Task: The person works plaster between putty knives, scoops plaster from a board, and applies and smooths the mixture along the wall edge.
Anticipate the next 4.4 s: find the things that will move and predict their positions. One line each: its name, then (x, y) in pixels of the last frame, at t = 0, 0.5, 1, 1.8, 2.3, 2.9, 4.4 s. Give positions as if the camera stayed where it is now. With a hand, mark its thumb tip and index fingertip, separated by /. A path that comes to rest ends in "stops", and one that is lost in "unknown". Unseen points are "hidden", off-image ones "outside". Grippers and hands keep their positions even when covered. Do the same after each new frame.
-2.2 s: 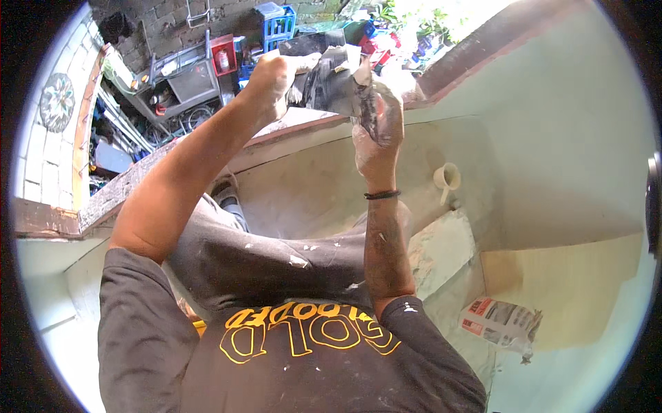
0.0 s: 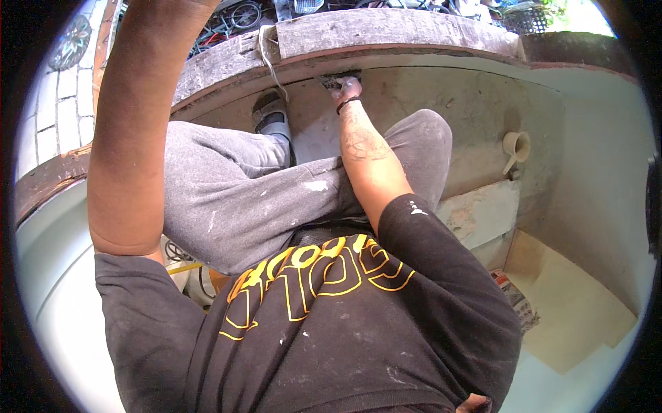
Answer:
blue steel putty knife: (339, 80) (339, 78) (339, 77) (343, 72) (390, 70) (578, 145) (442, 82)
right hand: (342, 78)/(344, 72) (340, 77)/(344, 69) (342, 73)/(345, 67) (342, 68)/(350, 62) (401, 75)/(405, 57) (557, 160)/(591, 154) (450, 91)/(453, 67)

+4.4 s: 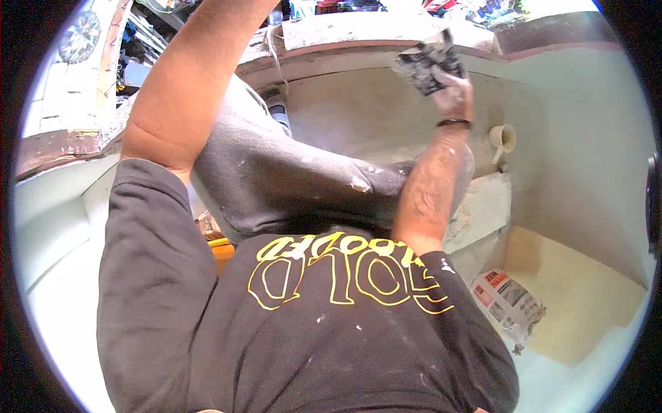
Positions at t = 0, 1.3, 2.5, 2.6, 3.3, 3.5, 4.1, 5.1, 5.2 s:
blue steel putty knife: (429, 64) (328, 78) (330, 83) (330, 82) (330, 78) (331, 74) (335, 87) (342, 82) (343, 82)
right hand: (437, 70)/(438, 51) (323, 81)/(324, 80) (332, 91)/(338, 90) (330, 91)/(337, 90) (331, 72)/(329, 69) (330, 67)/(339, 65) (349, 83)/(343, 78) (346, 77)/(347, 75) (348, 79)/(351, 78)

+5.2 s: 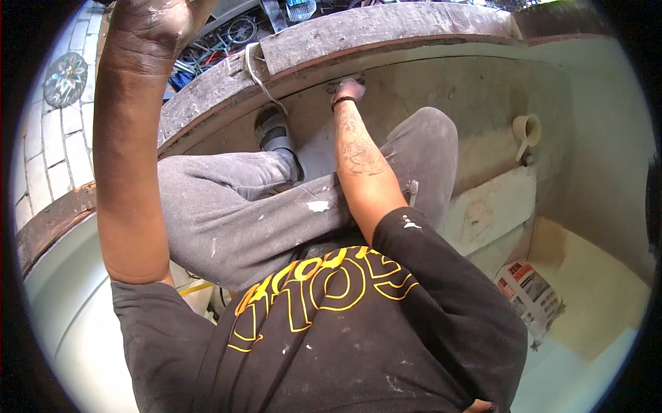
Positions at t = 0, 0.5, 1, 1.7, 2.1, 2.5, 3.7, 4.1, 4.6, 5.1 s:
blue steel putty knife: (345, 84) (345, 82) (342, 78) (342, 69) (353, 97) (361, 82) (357, 79) (357, 72) (472, 68) (551, 139)
wide dark putty knife: hidden hidden outside outside hidden hidden hidden hidden hidden (428, 64)
left hand: outside outside outside outside outside outside outside outside outside (441, 9)/(447, 3)
right hand: (351, 79)/(354, 77) (351, 77)/(347, 72) (343, 72)/(343, 69) (335, 66)/(346, 66) (362, 91)/(367, 85) (376, 71)/(371, 63) (364, 68)/(368, 66) (354, 61)/(363, 62) (473, 77)/(478, 75) (552, 149)/(573, 137)

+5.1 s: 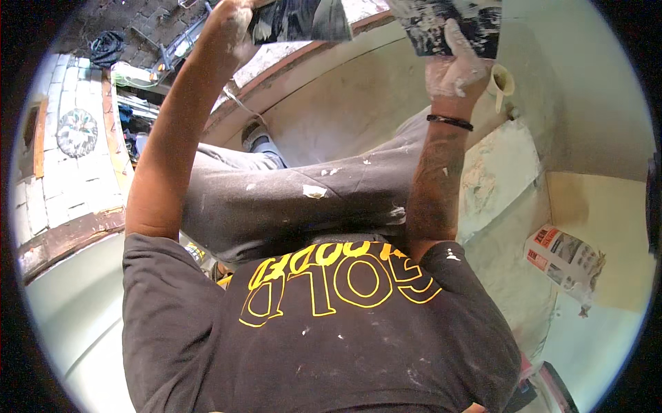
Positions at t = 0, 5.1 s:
blue steel putty knife: (451, 25) (458, 217)
right hand: (454, 30)/(473, 14) (462, 224)/(466, 215)

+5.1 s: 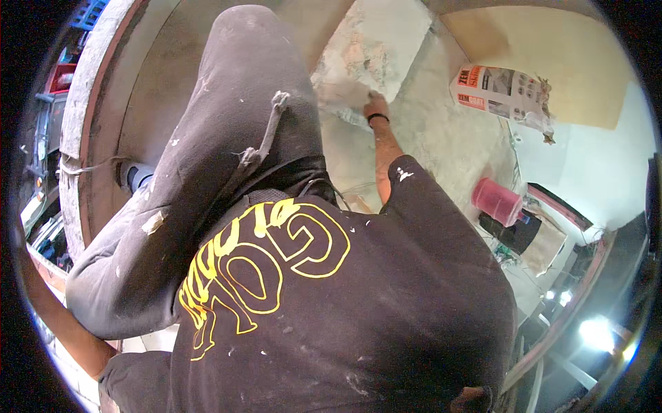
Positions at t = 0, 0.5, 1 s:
blue steel putty knife: (362, 99) (366, 75) (373, 94)
right hand: (371, 103)/(370, 93) (369, 88)/(366, 80) (379, 94)/(378, 76)

